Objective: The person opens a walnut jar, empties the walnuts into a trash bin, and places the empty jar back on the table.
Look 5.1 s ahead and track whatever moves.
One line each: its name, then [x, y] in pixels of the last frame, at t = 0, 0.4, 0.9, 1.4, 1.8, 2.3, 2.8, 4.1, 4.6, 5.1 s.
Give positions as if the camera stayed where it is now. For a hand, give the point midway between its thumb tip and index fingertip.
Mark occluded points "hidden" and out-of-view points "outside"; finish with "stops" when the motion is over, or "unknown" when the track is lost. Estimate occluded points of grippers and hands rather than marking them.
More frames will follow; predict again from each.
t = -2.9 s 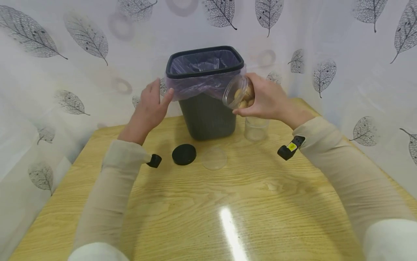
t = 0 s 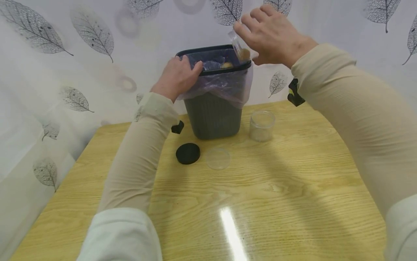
clear plastic jar: [244, 45] [241, 46] [241, 47] [241, 47] [241, 48] [248, 44] [258, 39] [287, 67] [293, 84] [295, 97]
right hand: [247, 41] [247, 41] [245, 41] [244, 42] [245, 42] [251, 39] [260, 38] [288, 67] [293, 80] [294, 90]

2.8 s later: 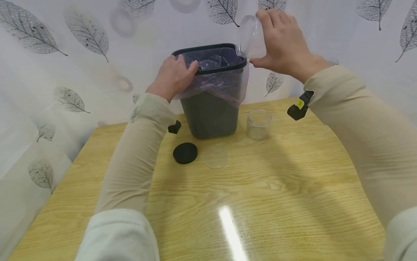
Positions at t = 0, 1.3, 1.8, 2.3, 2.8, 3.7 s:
clear plastic jar: [253, 38] [282, 65] [289, 82] [291, 95] [290, 107] hidden
right hand: [255, 37] [283, 66] [288, 78] [290, 88] [291, 100] unknown

